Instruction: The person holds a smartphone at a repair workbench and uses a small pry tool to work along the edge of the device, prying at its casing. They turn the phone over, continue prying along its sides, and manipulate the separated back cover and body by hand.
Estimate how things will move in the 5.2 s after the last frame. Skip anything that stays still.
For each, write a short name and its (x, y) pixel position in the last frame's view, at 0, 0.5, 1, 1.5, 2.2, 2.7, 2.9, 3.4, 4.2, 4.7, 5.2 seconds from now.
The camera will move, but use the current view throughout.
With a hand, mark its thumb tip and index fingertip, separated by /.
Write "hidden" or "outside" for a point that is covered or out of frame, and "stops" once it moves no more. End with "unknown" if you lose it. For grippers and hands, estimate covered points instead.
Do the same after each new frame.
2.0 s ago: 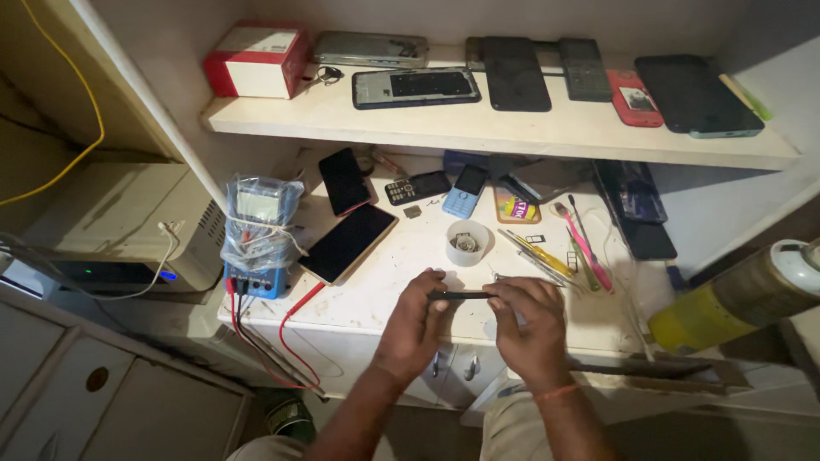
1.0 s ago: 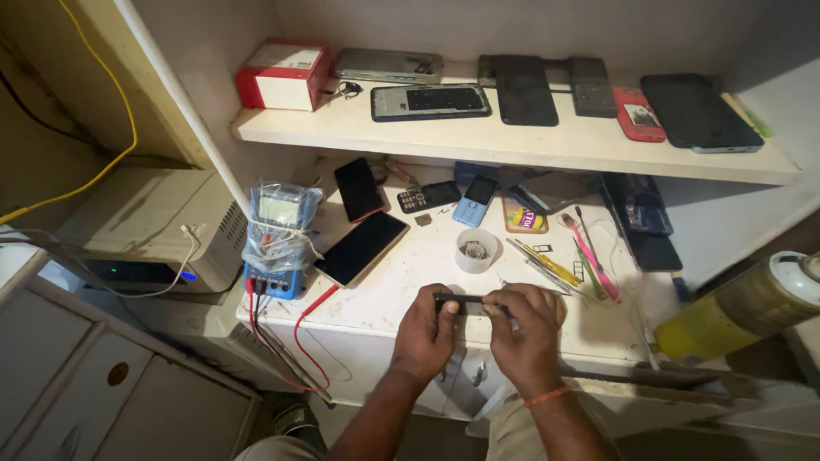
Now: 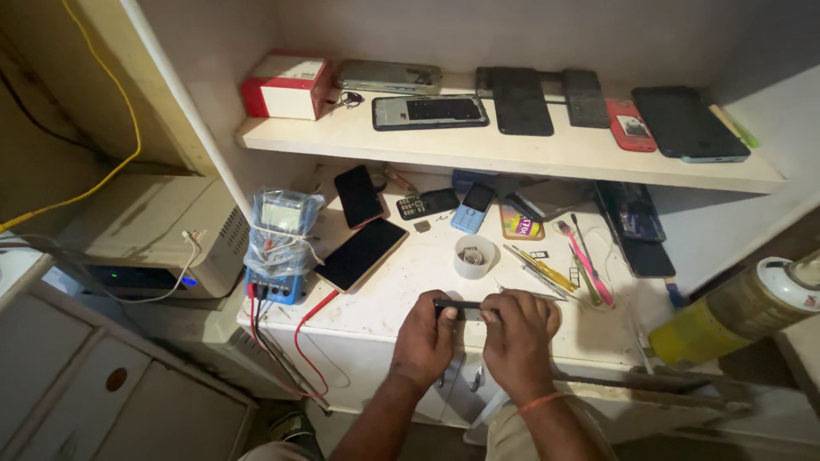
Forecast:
black smartphone: (466, 307) (468, 307) (465, 308) (471, 307) (461, 291) (456, 293) (446, 297) (444, 298) (446, 301) (440, 321) (440, 325)
thin metal pry tool: (543, 282) (543, 282) (543, 282) (543, 282) (543, 282) (564, 236) (510, 287) (499, 294) (497, 294) (538, 281) (544, 283)
left hand: (451, 308)/(444, 298) (450, 306)/(445, 299) (457, 316)/(447, 295) (437, 302)/(433, 295) (431, 306)/(423, 282) (420, 285)/(420, 270) (411, 282)/(409, 270) (413, 286)/(410, 272) (419, 283)/(418, 271) stops
right hand: (487, 313)/(484, 307) (487, 311)/(483, 303) (485, 315)/(480, 304) (513, 306)/(519, 294) (553, 258)/(544, 249) (565, 240)/(564, 233) (530, 280)/(527, 261) (493, 296)/(497, 284) (491, 301)/(517, 285) (538, 284)/(547, 267) (571, 279)/(569, 282)

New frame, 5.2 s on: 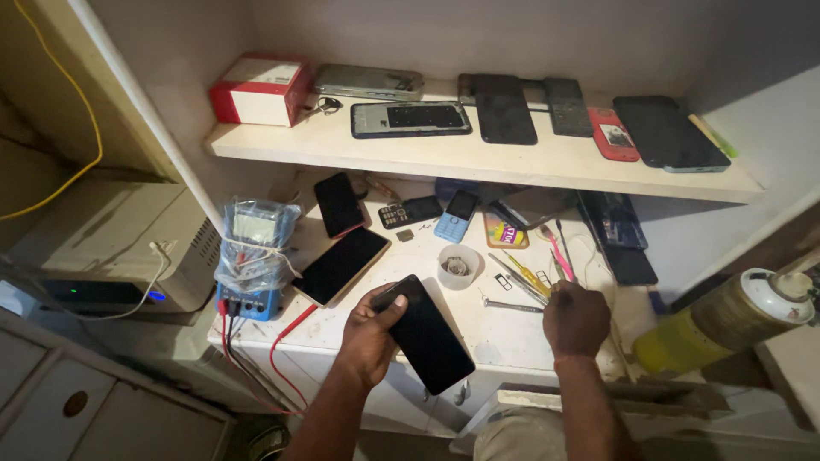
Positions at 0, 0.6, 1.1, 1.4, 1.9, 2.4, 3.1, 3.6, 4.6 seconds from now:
black smartphone: (424, 336) (427, 335) (427, 334) (425, 335) (424, 335) (425, 335) (427, 335) (458, 326) (424, 339)
SIM card tray: (542, 278) (546, 276) (525, 280) (505, 283) (495, 291) (489, 292) hidden hidden (458, 294)
left hand: (401, 298)/(399, 286) (406, 298)/(405, 285) (406, 297)/(405, 284) (402, 298)/(402, 285) (403, 301)/(401, 288) (404, 301)/(402, 288) (411, 299)/(407, 286) (479, 304)/(471, 285) (390, 290)/(419, 280)
right hand: (555, 286)/(553, 289) (554, 287)/(559, 291) (560, 293)/(559, 301) (521, 294)/(516, 293) (502, 299)/(501, 292) (496, 297)/(496, 286) (472, 314)/(471, 300) (478, 308)/(473, 304) (477, 312)/(468, 297)

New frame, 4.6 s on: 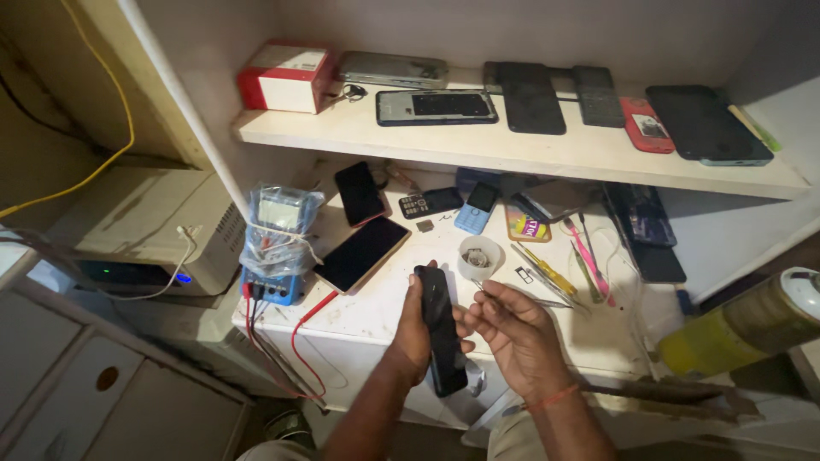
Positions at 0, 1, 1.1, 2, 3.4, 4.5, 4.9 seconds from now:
black smartphone: (441, 330) (455, 339) (455, 339) (459, 340) (468, 346) (461, 346) (455, 340)
left hand: (408, 280)/(436, 271) (434, 281)/(455, 287) (435, 280)/(457, 287) (442, 281)/(459, 293) (466, 289)/(460, 306) (463, 287)/(465, 307) (455, 275)/(466, 299)
right hand: (495, 305)/(487, 290) (490, 305)/(486, 299) (493, 304)/(489, 298) (495, 299)/(490, 296) (490, 303)/(493, 308) (490, 305)/(485, 298) (491, 303)/(485, 308)

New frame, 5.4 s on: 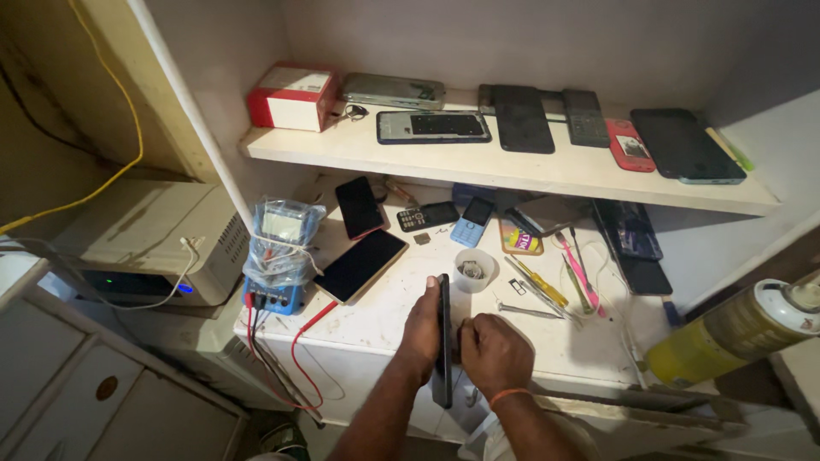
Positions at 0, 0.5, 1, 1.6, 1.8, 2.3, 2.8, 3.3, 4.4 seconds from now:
black smartphone: (443, 341) (438, 340) (435, 339) (434, 338) (433, 339) (434, 338) (432, 338) (420, 334) (486, 329)
left hand: (428, 278)/(463, 296) (424, 282)/(447, 303) (426, 283)/(445, 307) (422, 284)/(443, 307) (422, 284)/(444, 306) (422, 282)/(448, 304) (422, 283)/(447, 306) (399, 282)/(438, 302) (456, 335)/(442, 287)
right hand: (467, 321)/(474, 335) (467, 324)/(469, 333) (469, 323)/(473, 333) (466, 325)/(468, 334) (467, 324)/(469, 332) (466, 323)/(471, 336) (466, 323)/(470, 337) (468, 323)/(470, 329) (517, 357)/(499, 321)

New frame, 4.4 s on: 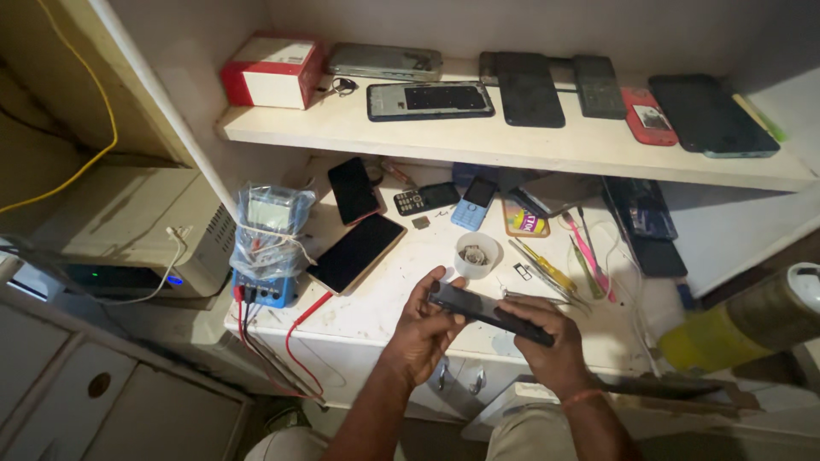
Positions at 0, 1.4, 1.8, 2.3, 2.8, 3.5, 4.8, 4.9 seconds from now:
black smartphone: (489, 314) (501, 307) (486, 312) (457, 331) (447, 320) (479, 314) (498, 323) (499, 322)
left hand: (458, 321)/(443, 272) (479, 314)/(459, 296) (458, 326)/(447, 319) (451, 341)/(443, 315) (452, 327)/(450, 316) (471, 321)/(473, 314) (498, 331)/(482, 322) (499, 330)/(483, 321)
right hand: (522, 341)/(503, 306) (520, 320)/(518, 293) (502, 321)/(511, 304) (470, 340)/(468, 327) (464, 326)/(462, 317) (494, 315)/(493, 310) (523, 329)/(523, 320) (521, 328)/(521, 320)

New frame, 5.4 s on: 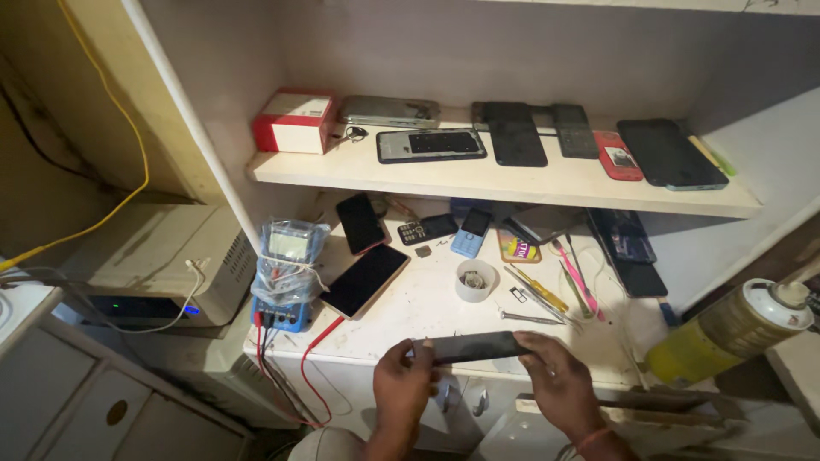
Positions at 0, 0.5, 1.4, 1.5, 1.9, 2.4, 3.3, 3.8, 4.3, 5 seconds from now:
black smartphone: (471, 347) (478, 337) (472, 338) (467, 338) (461, 337) (457, 337) (455, 334) (463, 332) stops
left hand: (428, 343)/(416, 342) (440, 350)/(432, 329) (445, 340)/(441, 330) (445, 340)/(439, 331) (443, 339)/(437, 327) (444, 340)/(438, 331) (446, 336)/(440, 325) stops
right hand: (523, 357)/(523, 340) (529, 328)/(525, 321) (502, 337)/(496, 330) (489, 341)/(486, 332) (477, 336)/(475, 328) (484, 344)/(468, 334) (486, 344)/(457, 328) (484, 337)/(469, 315) (494, 337)/(485, 327) (501, 342)/(479, 325)

